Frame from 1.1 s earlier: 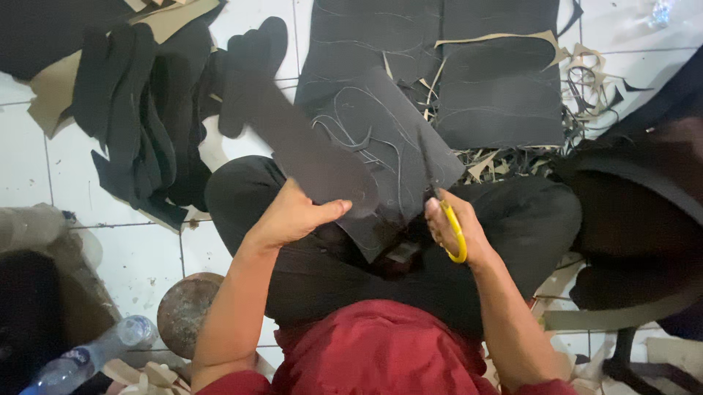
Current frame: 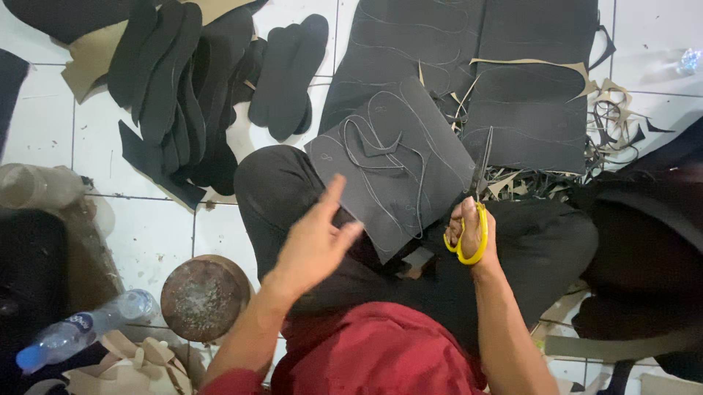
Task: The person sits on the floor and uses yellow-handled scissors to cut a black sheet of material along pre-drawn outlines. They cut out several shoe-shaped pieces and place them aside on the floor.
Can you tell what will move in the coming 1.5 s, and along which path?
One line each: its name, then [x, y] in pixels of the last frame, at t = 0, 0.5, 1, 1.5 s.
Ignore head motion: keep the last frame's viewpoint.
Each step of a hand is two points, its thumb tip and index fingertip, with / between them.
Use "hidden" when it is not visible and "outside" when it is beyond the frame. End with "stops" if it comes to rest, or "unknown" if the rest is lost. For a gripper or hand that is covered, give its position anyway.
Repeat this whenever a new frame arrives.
yellow-handled scissors: [473, 208] [478, 211] [438, 262] [427, 264]
black sheet with drawn outlines: [390, 170] [417, 144] [387, 126] [371, 116]
left hand: [356, 223]/[336, 177] [385, 193]/[377, 163] [373, 169]/[360, 110] [372, 169]/[353, 104]
right hand: [468, 199]/[452, 216] [470, 202]/[454, 218] [426, 267]/[421, 261] [417, 269]/[410, 269]

